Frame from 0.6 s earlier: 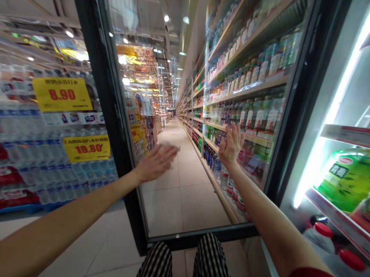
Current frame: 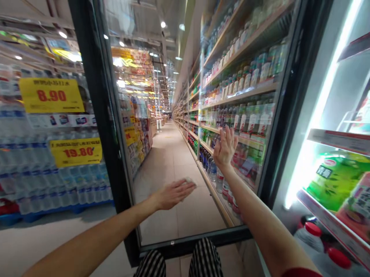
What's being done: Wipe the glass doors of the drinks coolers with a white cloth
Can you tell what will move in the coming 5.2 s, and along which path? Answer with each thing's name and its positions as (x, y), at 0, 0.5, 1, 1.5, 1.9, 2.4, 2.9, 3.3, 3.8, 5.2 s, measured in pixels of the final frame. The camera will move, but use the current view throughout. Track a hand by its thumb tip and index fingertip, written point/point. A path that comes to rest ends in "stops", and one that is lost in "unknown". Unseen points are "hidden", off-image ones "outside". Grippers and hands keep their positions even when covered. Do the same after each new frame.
white cloth: (185, 185) (190, 172) (178, 151) (203, 164) (223, 160) (229, 160) (225, 164) (246, 163) (220, 154) (218, 139)
left hand: (183, 192)/(194, 186) (190, 181)/(201, 175) (171, 177)/(164, 159) (170, 175)/(162, 161) (170, 175)/(163, 162) (169, 175)/(163, 162) (169, 175)/(163, 162) (170, 175)/(164, 162) (169, 175)/(163, 162) (173, 160)/(170, 145)
right hand: (218, 143)/(221, 129) (219, 145)/(220, 132) (171, 168)/(168, 156) (203, 178)/(203, 166) (213, 173)/(219, 161) (221, 173)/(226, 162) (222, 176)/(226, 165) (237, 173)/(243, 163) (216, 168)/(218, 156) (221, 151)/(222, 139)

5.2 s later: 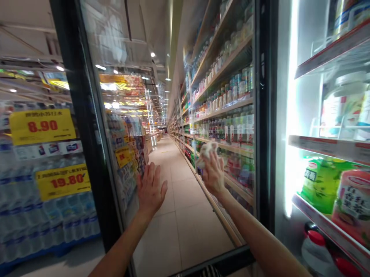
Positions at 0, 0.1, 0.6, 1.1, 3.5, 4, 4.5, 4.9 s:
white cloth: (207, 154) (207, 156) (215, 145) (214, 143) (197, 138) (172, 157) (183, 166) (188, 169)
right hand: (211, 165)/(210, 154) (212, 167)/(209, 156) (214, 160)/(212, 149) (212, 156)/(209, 145) (195, 153)/(193, 142) (176, 174)/(168, 166) (190, 178)/(182, 169) (194, 180)/(188, 171)

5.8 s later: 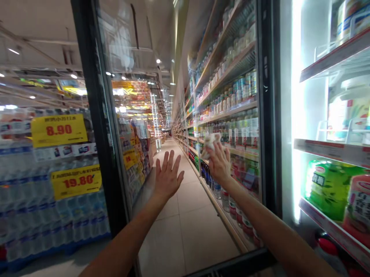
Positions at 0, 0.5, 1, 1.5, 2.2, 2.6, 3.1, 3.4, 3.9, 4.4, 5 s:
white cloth: (210, 145) (200, 148) (194, 157) (214, 149) (196, 164) (195, 168) (211, 159) (192, 171) (200, 167) (210, 159) (191, 161)
right hand: (213, 159)/(208, 149) (209, 160)/(202, 151) (202, 167)/(194, 160) (213, 163)/(209, 151) (203, 175)/(197, 165) (202, 179)/(195, 169) (210, 172)/(207, 161) (201, 181)/(193, 173) (206, 177)/(199, 169) (210, 175)/(206, 165) (209, 171)/(209, 157)

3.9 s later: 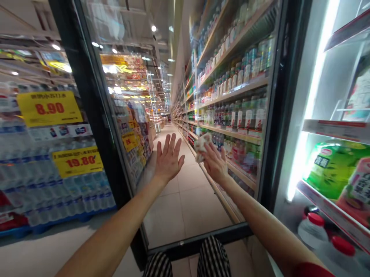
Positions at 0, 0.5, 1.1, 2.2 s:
white cloth: (202, 147) (213, 140) (192, 140) (180, 128)
left hand: (183, 155)/(181, 139) (182, 156)/(181, 140) (203, 157)/(205, 144) (186, 147)/(192, 134)
right hand: (207, 157)/(201, 149) (212, 156)/(208, 145) (211, 151)/(212, 137) (211, 152)/(212, 139)

